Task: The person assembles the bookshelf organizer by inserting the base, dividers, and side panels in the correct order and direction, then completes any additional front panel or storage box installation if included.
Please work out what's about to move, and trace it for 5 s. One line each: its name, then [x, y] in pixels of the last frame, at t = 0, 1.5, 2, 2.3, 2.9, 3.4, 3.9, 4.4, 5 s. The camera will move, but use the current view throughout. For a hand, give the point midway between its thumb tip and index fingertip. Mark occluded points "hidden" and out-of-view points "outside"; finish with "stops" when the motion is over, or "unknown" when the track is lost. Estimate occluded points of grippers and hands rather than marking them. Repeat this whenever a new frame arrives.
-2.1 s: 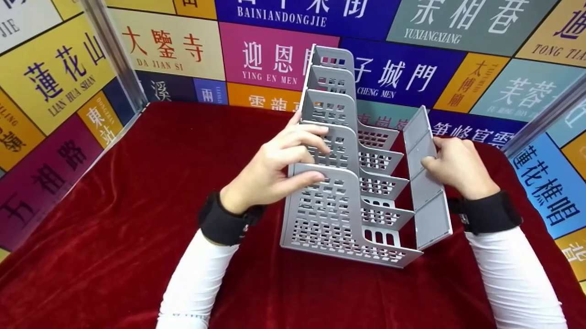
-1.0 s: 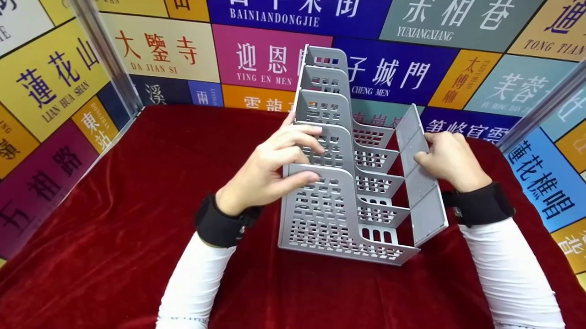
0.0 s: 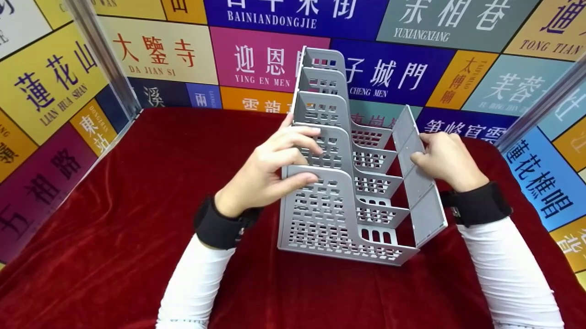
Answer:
long gray plastic front panel: [418, 175] [418, 177] [418, 178] [418, 177] [418, 177] [417, 177] [414, 177] [411, 180] [401, 189]
right hand: [420, 143] [418, 146] [418, 146] [420, 150] [422, 152] [418, 149] [413, 143] [413, 149] [399, 160]

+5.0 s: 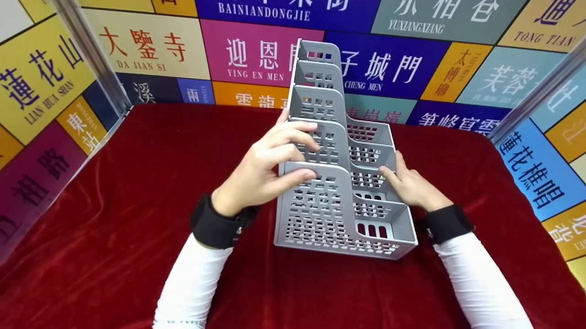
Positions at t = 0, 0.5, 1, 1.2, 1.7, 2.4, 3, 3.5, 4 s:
gray perforated file organizer: [335, 164] [335, 163] [335, 164] [336, 163] [337, 162] [336, 163] [337, 159] [334, 156] [323, 152]
left hand: [313, 170] [316, 168] [302, 160] [301, 165] [301, 163] [309, 153] [306, 146] [297, 135] [265, 112]
right hand: [395, 154] [394, 158] [391, 182] [393, 182] [398, 167] [386, 174] [399, 171] [408, 168] [387, 181]

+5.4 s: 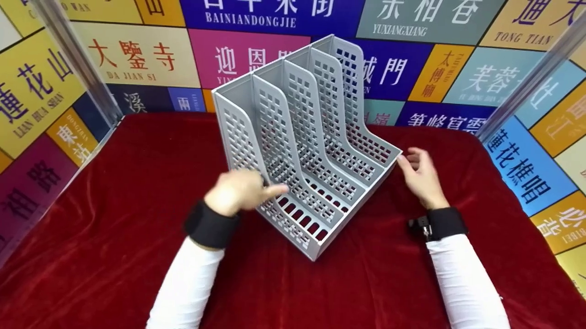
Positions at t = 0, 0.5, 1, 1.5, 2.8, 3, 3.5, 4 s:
gray perforated file organizer: [304, 154] [303, 154] [303, 156] [314, 142] [337, 122] stops
long gray plastic front panel: [361, 200] [360, 202] [356, 209] [335, 205] [332, 184] stops
left hand: [277, 188] [274, 192] [273, 195] [266, 169] [282, 143] [280, 141] [279, 137] [286, 148]
right hand: [406, 147] [402, 151] [395, 159] [393, 163] [402, 155] [400, 154] [400, 150] [398, 157]

